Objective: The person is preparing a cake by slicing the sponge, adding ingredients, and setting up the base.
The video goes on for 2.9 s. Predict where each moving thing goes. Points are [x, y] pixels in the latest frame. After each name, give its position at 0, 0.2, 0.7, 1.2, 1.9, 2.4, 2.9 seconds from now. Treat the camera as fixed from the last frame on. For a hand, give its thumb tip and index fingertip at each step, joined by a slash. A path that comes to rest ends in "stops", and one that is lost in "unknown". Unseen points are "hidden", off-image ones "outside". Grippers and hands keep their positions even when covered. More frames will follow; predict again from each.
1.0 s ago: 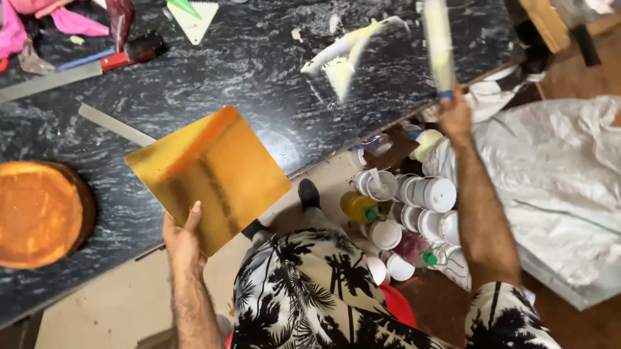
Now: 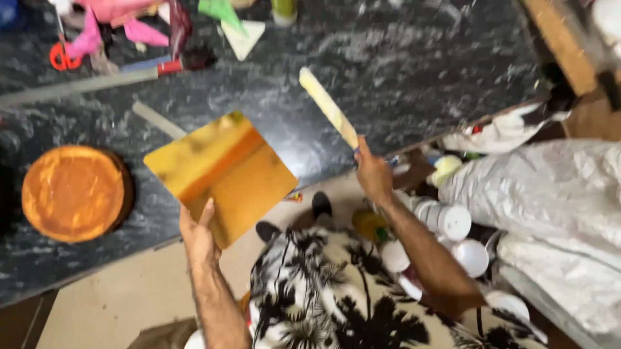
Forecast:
square gold cake board: [221, 177] [232, 178] [242, 166] [240, 153] [247, 145] [245, 146] [116, 273]
cream-coated palette knife with blue handle: [333, 114] [362, 132] [379, 116] [439, 91] [276, 165] [264, 168] [324, 110]
left hand: [214, 202]/[195, 185] [218, 202]/[208, 187] [230, 189]/[219, 171] [233, 181]/[215, 161] [220, 165]/[205, 148] [213, 167]/[203, 152] [98, 326]/[100, 304]
right hand: [360, 155]/[364, 136] [383, 181]/[386, 162] [392, 163]/[396, 149] [453, 134]/[450, 115] [321, 197]/[306, 184] [319, 201]/[302, 186] [326, 151]/[320, 136]

